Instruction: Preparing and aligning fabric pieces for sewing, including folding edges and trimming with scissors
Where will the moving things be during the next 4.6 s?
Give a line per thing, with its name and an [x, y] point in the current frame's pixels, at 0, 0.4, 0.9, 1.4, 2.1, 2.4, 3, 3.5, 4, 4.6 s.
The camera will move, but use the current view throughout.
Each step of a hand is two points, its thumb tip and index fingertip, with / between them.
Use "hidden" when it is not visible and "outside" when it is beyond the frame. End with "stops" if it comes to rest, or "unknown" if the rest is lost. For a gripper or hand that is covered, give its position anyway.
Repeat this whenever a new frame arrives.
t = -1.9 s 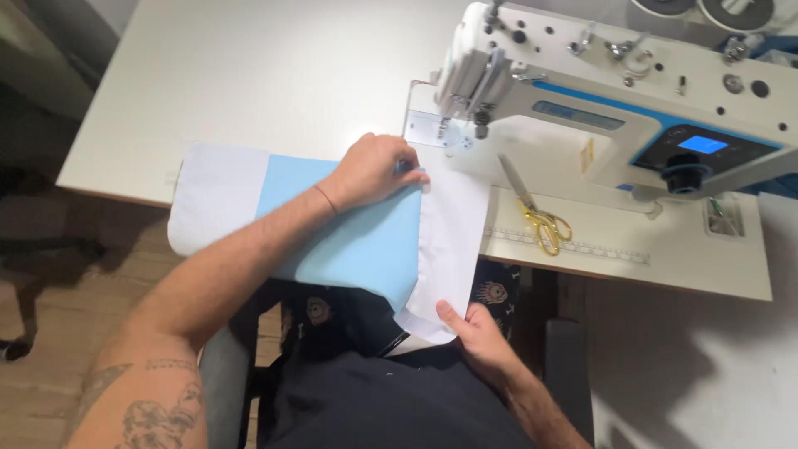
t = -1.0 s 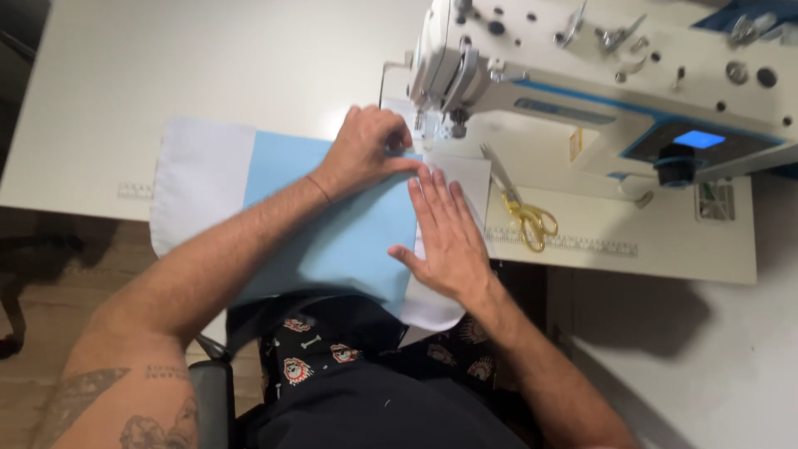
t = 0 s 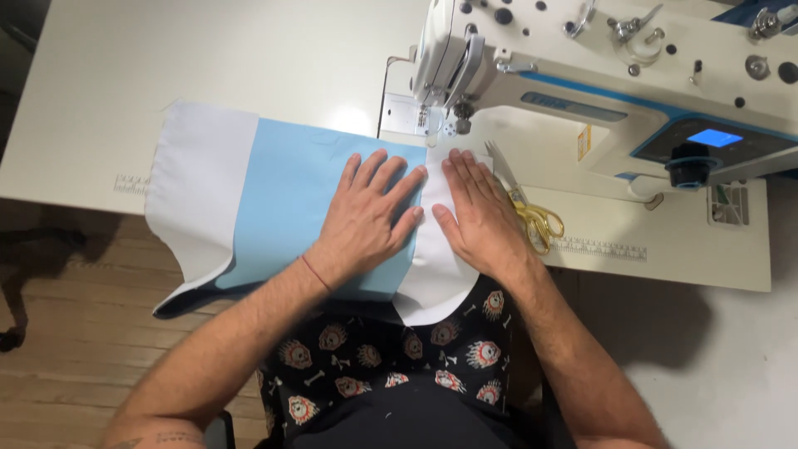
light blue, white and dark gray fabric panel: [318, 210] [324, 189] [327, 181] [321, 182] [323, 179] [321, 183] [322, 187] stops
left hand: [421, 210]/[424, 170] [422, 194]/[426, 150] [424, 181]/[428, 138] [420, 175]/[425, 133] [421, 174]/[427, 134] [422, 176]/[426, 138] [420, 187]/[425, 157] [429, 199]/[420, 162] [437, 224]/[416, 160] [436, 249]/[422, 169]
right hand: [433, 209]/[445, 162] [431, 197]/[447, 149] [432, 178]/[451, 136] [431, 180]/[446, 135] [435, 178]/[446, 135] [418, 235]/[441, 187] [594, 194]/[607, 188] [481, 203]/[483, 181] [435, 185]/[444, 150] [476, 180]/[497, 138]

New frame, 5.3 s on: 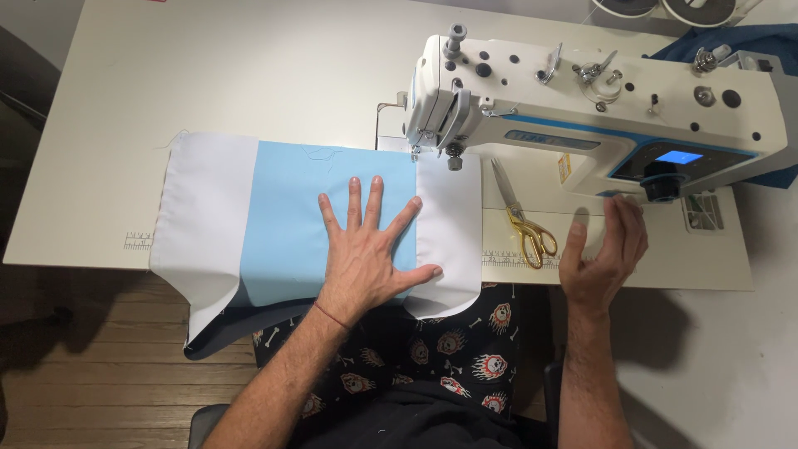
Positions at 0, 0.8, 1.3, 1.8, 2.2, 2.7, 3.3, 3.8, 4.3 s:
left hand: [442, 274]/[417, 201] [441, 272]/[421, 197] [443, 274]/[421, 198] [445, 271]/[410, 192] [444, 270]/[400, 187] [444, 269]/[400, 185] [440, 265]/[398, 182] [438, 260]/[397, 177] [438, 252]/[396, 169]
right hand: [576, 223]/[607, 199] [584, 211]/[585, 208] [585, 210]/[599, 201] [419, 283]/[450, 225] [416, 284]/[450, 224] [415, 285]/[452, 224] [412, 280]/[449, 219] [411, 275]/[447, 216] [411, 268]/[448, 209]

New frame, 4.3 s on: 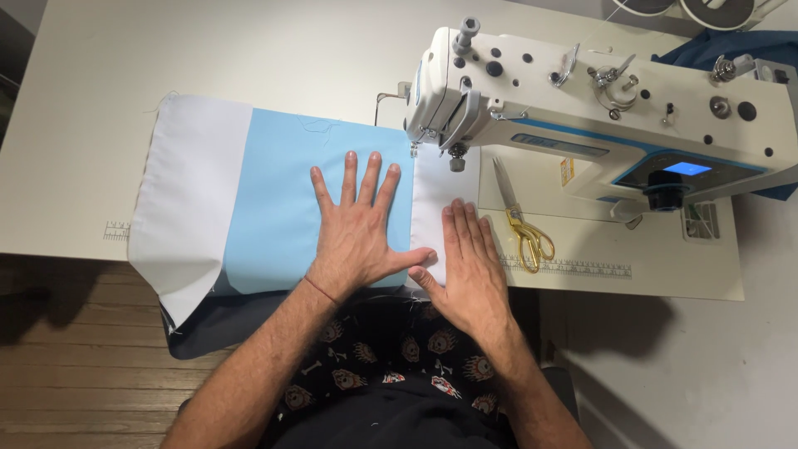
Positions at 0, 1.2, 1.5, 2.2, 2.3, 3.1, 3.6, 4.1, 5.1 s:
light blue, white and dark gray fabric panel: [312, 215] [315, 199] [315, 197] [316, 186] [317, 183] [316, 170] [318, 164] [319, 151] [320, 137]
left hand: [434, 255]/[394, 168] [436, 238]/[399, 153] [438, 233]/[399, 149] [439, 219]/[400, 135] [439, 218]/[400, 134] [437, 208]/[401, 120] [437, 200]/[401, 114] [438, 189]/[403, 104] [440, 176]/[405, 89]
right hand: [405, 271]/[446, 211] [412, 249]/[448, 197] [415, 244]/[448, 193] [412, 230]/[449, 181] [412, 229]/[449, 180] [418, 217]/[452, 166] [417, 210]/[451, 161] [418, 200]/[453, 158] [416, 191]/[450, 149]

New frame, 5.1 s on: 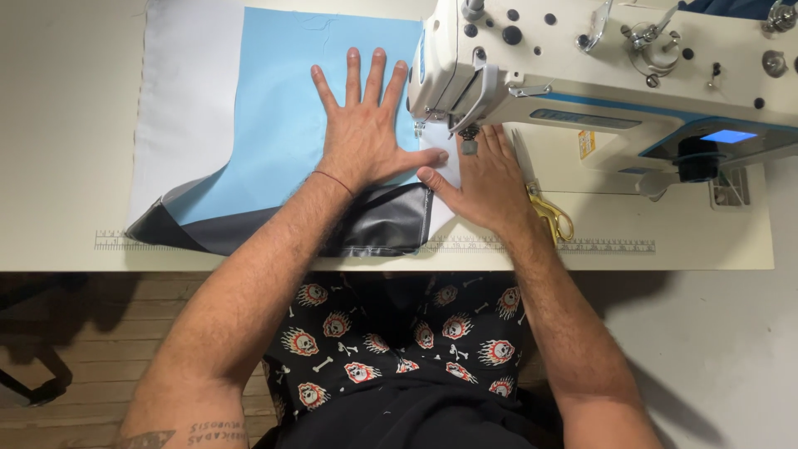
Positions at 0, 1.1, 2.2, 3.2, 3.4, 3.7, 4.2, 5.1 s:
light blue, white and dark gray fabric panel: [312, 122] [312, 136] [393, 131] [315, 142] [317, 141] [324, 151] [336, 153] [340, 132]
left hand: [447, 158]/[403, 61] [430, 263]/[430, 268] unknown
right hand: [420, 175]/[456, 125] [459, 202]/[473, 216] [445, 157]/[493, 180] [445, 228]/[446, 211] [454, 218]/[460, 204] [459, 223]/[463, 217] [464, 223]/[453, 226] [469, 254]/[457, 224]

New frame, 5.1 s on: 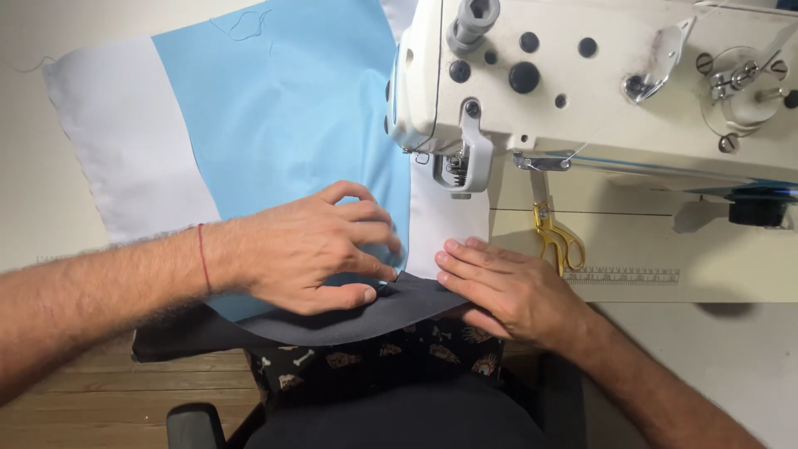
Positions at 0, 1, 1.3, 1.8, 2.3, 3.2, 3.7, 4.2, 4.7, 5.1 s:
light blue, white and dark gray fabric panel: [293, 162] [289, 155] [290, 155] [292, 150] [284, 151] [288, 147] [286, 147] [286, 147] [277, 142] [278, 133]
left hand: [373, 295]/[391, 280] [361, 307]/[350, 286] [361, 321]/[373, 283] [378, 262]/[385, 264] [338, 257]/[349, 141] [407, 186]/[388, 89] [409, 192]/[393, 97] [404, 192]/[396, 86] [405, 190]/[393, 87] [404, 188]/[394, 79]
right hand: [451, 309]/[439, 274] [412, 273]/[412, 230] [420, 274]/[415, 219] [424, 271]/[415, 212] [426, 266]/[407, 208] [421, 271]/[428, 170] [436, 159]/[447, 171] [409, 153]/[438, 133] [412, 148]/[438, 137] [417, 142]/[436, 139]

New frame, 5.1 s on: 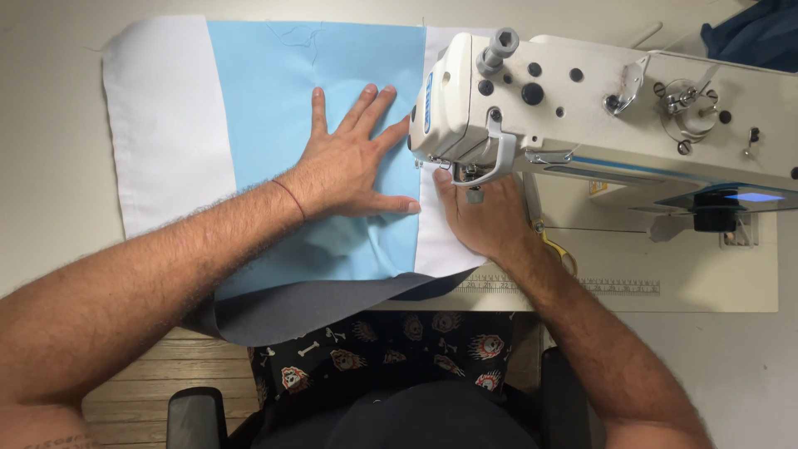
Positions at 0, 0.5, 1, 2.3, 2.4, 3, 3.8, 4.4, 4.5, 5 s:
light blue, white and dark gray fabric panel: [312, 162] [315, 146] [317, 131] [319, 130] [320, 128] [328, 125] [322, 131] [434, 205] [442, 223] [308, 161]
left hand: [421, 210]/[411, 121] [417, 198]/[415, 103] [417, 188]/[419, 89] [406, 229]/[404, 110] [405, 229]/[407, 109] [406, 226]/[419, 104] [383, 192]/[333, 226] [405, 248]/[421, 264] [417, 249]/[425, 267] [371, 252]/[358, 231]
right hand: [433, 170]/[447, 170] [444, 161]/[447, 125] [445, 149]/[441, 113] [446, 238]/[437, 196] [452, 229]/[425, 198] [436, 188]/[441, 186] [460, 230]/[466, 218] [485, 215]/[503, 219] [478, 230]/[494, 230] [455, 265]/[463, 267]

